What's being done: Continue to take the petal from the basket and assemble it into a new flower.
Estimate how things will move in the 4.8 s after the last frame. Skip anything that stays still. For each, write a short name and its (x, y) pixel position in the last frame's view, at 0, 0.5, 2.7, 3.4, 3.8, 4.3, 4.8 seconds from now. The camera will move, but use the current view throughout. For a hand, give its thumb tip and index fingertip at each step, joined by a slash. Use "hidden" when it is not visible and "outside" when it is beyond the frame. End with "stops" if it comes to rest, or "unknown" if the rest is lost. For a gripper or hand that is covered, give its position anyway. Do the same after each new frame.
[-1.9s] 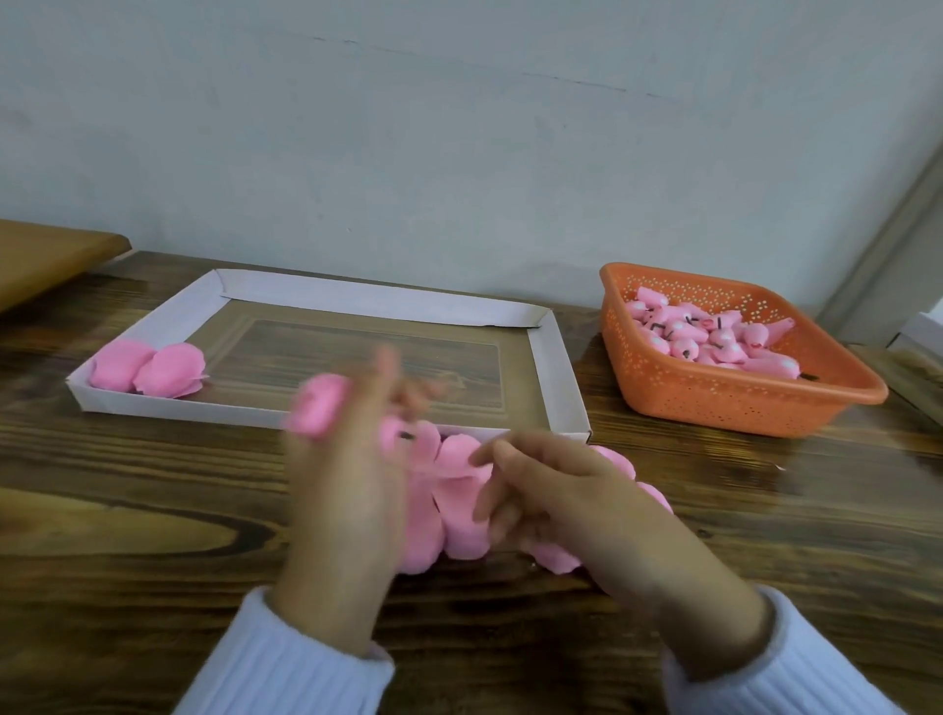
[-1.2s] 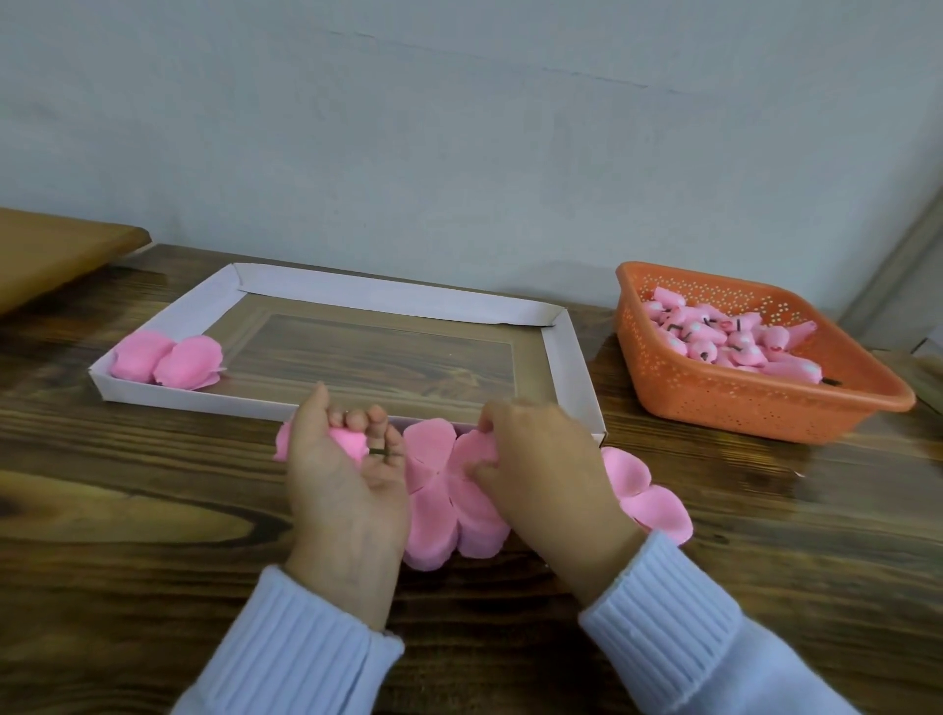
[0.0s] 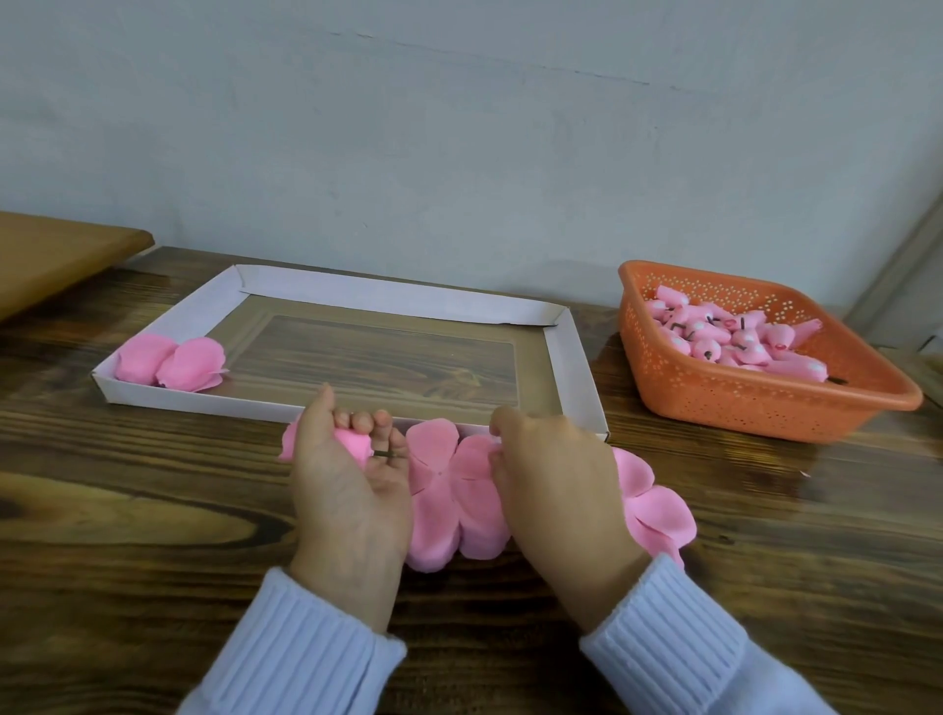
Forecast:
pink foam rose: (333, 444) (348, 440) (572, 472) (554, 500) (561, 501) (552, 478) (527, 479)
pink five-petal sheet: (446, 479) (466, 474) (558, 461) (551, 503) (556, 504) hidden hidden
left hand: (331, 379)/(344, 415) (348, 377)/(358, 416) (476, 402)/(505, 369) (610, 544)/(598, 398) (608, 544)/(588, 400) (605, 547)/(580, 403) (622, 514)/(604, 454)
right hand: (504, 443)/(488, 430) (464, 441)/(475, 435) (583, 415)/(584, 413) (553, 465)/(555, 479) (553, 488)/(546, 453) (579, 446)/(506, 443) (520, 460)/(464, 438)

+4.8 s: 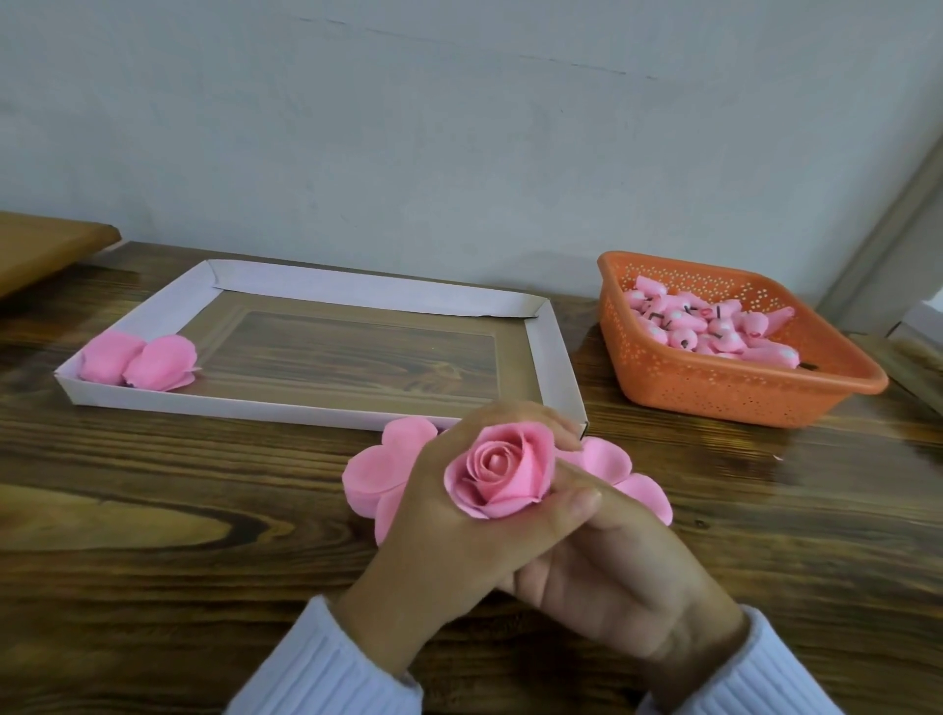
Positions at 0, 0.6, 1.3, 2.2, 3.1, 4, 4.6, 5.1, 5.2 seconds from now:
pink foam rose: (501, 470) (506, 463) (488, 459) (526, 467) (533, 468) (506, 441) (523, 457) stops
left hand: (595, 502)/(577, 444) (593, 505)/(568, 457) (574, 473)/(555, 459) (584, 533)/(572, 433) (540, 484)/(575, 465) (531, 459)/(531, 429) (548, 482)/(564, 470) (548, 469)/(580, 468) (553, 495)/(584, 477)
right hand: (493, 452)/(438, 431) (498, 450)/(438, 436) (510, 452)/(451, 438) (558, 490)/(523, 465) (563, 515)/(544, 513) (547, 444)/(541, 381) (567, 478)/(539, 491) (550, 472)/(543, 475) (547, 467)/(542, 448)

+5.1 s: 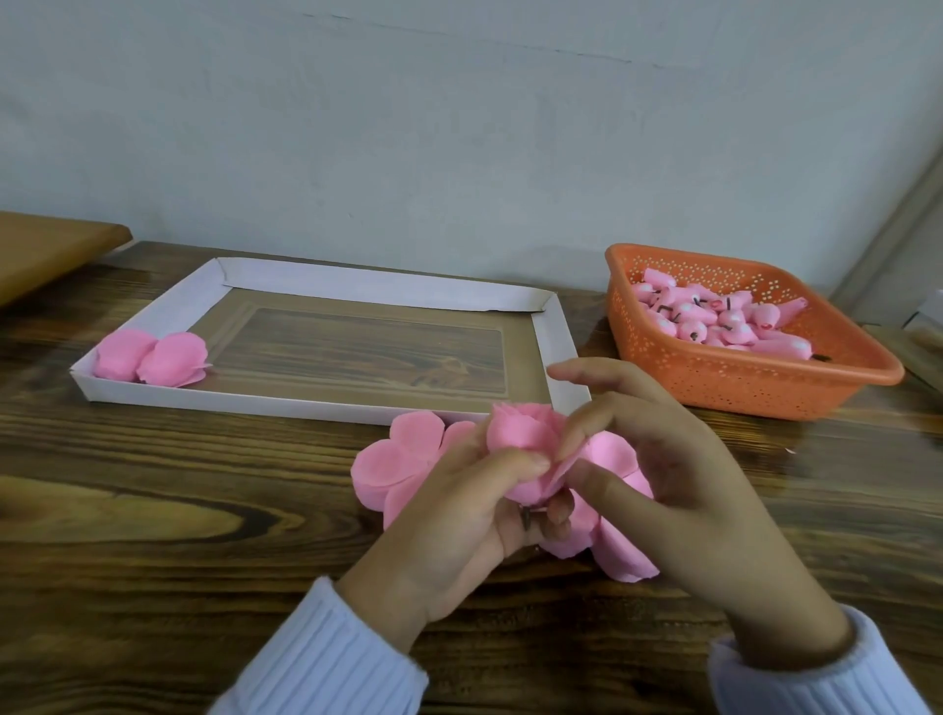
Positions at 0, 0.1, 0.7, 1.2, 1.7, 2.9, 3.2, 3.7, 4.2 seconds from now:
pink foam rose: (528, 450) (527, 453) (513, 460) (473, 439) (490, 444) (494, 443) (495, 443) (497, 431) (535, 467)
left hand: (555, 462)/(587, 460) (560, 487)/(591, 469) (582, 475)/(581, 443) (555, 444)/(526, 423) (582, 458)/(554, 437) (571, 459)/(564, 413) (582, 461)/(575, 440) (552, 489)/(575, 453) (553, 472)/(599, 460)
right hand: (558, 465)/(550, 467) (554, 459)/(549, 441) (548, 448)/(498, 421) (492, 472)/(439, 442) (499, 434)/(448, 449) (497, 454)/(436, 427) (502, 452)/(442, 434) (540, 452)/(508, 410) (564, 461)/(527, 437)

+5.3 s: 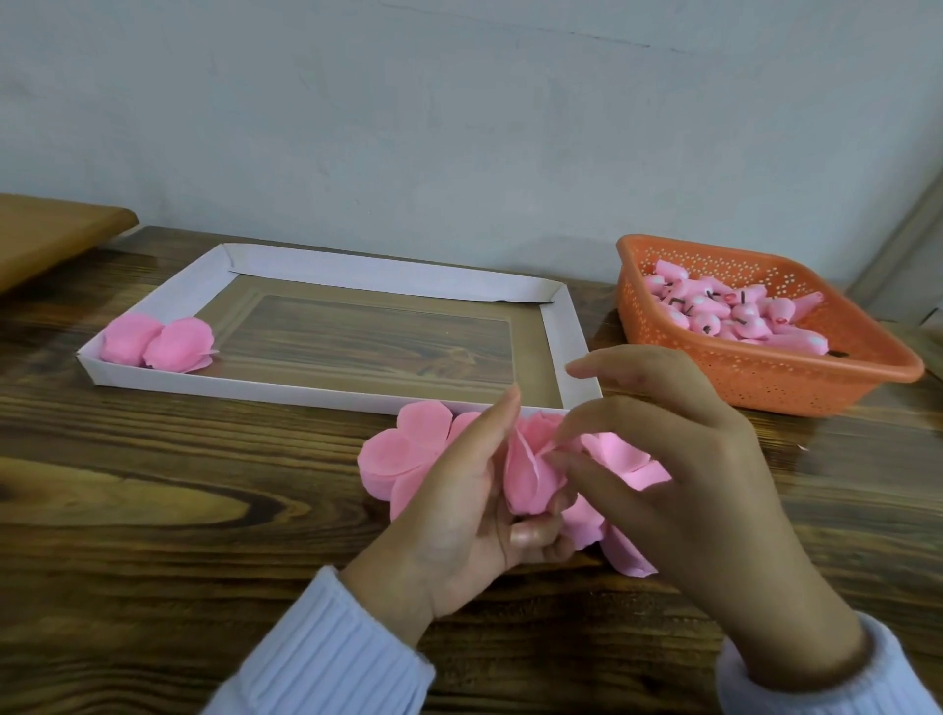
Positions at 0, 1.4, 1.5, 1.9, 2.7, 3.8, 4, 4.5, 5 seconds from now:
pink foam rose: (535, 463) (540, 471) (539, 471) (539, 470) (535, 470) (549, 477) (545, 474) (550, 467) (531, 460)
left hand: (522, 387)/(598, 458) (535, 395)/(595, 473) (536, 397)/(601, 468) (531, 394)/(591, 468) (521, 387)/(590, 464) (533, 394)/(603, 468) (529, 392)/(601, 480) (566, 408)/(623, 459) (593, 486)/(603, 433)
right hand: (553, 447)/(559, 438) (554, 452)/(553, 442) (549, 454)/(562, 454) (553, 447)/(555, 433) (554, 455)/(560, 452) (535, 485)/(523, 486) (558, 497)/(535, 509) (559, 459)/(556, 438) (557, 432)/(511, 413)

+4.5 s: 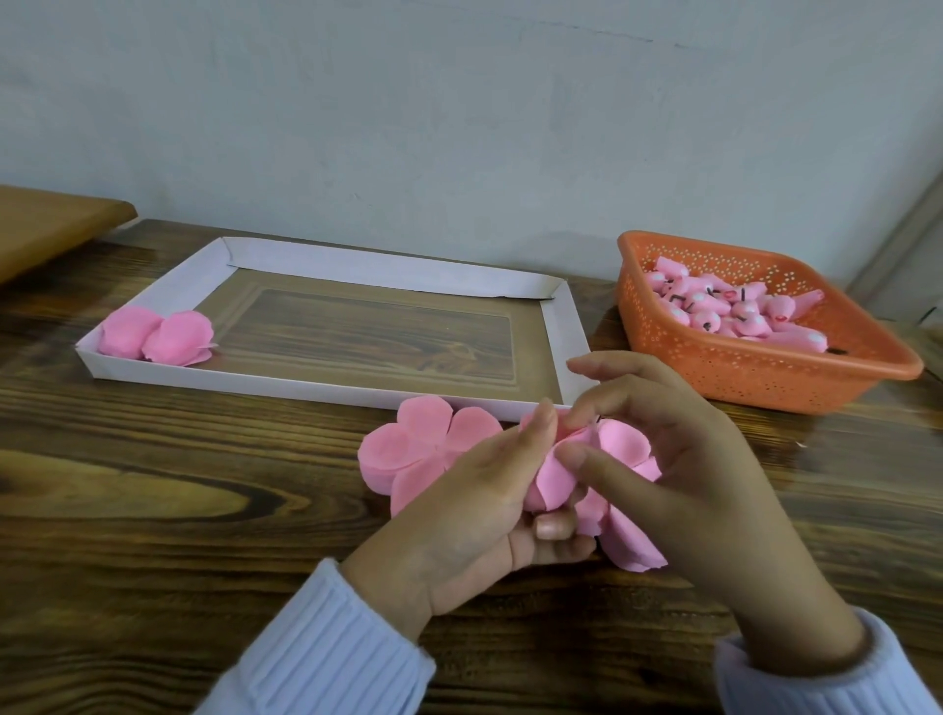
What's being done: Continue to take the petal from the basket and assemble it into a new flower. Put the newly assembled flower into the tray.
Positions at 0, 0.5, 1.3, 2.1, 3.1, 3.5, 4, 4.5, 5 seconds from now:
pink foam rose: (551, 461) (532, 454) (504, 435) (507, 448) (522, 462) (512, 427) (285, 213) (253, 315) (222, 332)
left hand: (567, 402)/(624, 454) (594, 481)/(604, 428) (591, 425)/(570, 398) (598, 448)/(587, 455) (620, 469)/(590, 485) (588, 429)/(591, 427) (317, 202)/(295, 224) (252, 305)/(231, 314) (217, 336)/(196, 333)
right hand: (560, 453)/(557, 432) (558, 427)/(512, 407) (526, 455)/(465, 418) (521, 427)/(453, 415) (524, 443)/(466, 429) (528, 458)/(476, 430) (527, 454)/(481, 417) (517, 480)/(477, 427) (514, 473)/(482, 430)

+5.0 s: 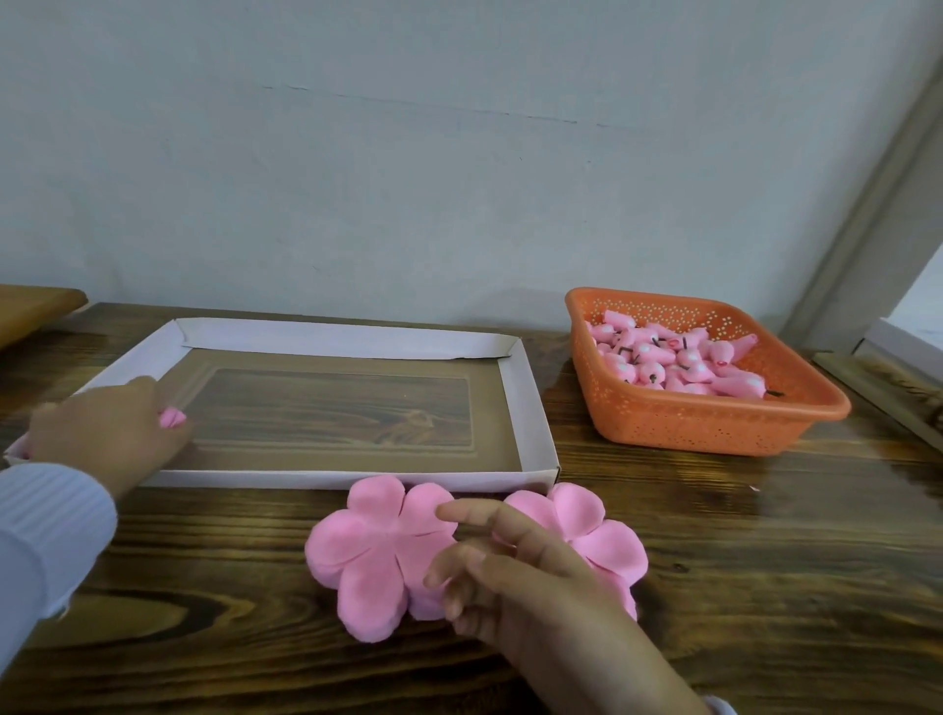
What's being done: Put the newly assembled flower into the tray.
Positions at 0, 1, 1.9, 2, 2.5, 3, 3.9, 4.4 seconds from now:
pink foam rose: (171, 419) (160, 442) stops
pink five-petal sheet: (579, 535) (579, 535) (579, 535) (579, 535) (579, 535) (579, 535) (554, 530) (542, 533)
left hand: (167, 421)/(143, 421) (464, 525)/(434, 538) (480, 549)/(450, 568) (482, 549)/(452, 568) (482, 552)/(459, 560) (485, 556)/(467, 558) (467, 449)/(590, 497) (520, 524)/(569, 523)
right hand: (455, 565)/(425, 517) (589, 474)/(586, 451) (571, 501)/(564, 484) (570, 499)/(563, 470) (585, 489)/(576, 448) (567, 504)/(569, 491) (548, 479)/(564, 486) (550, 473)/(555, 479)

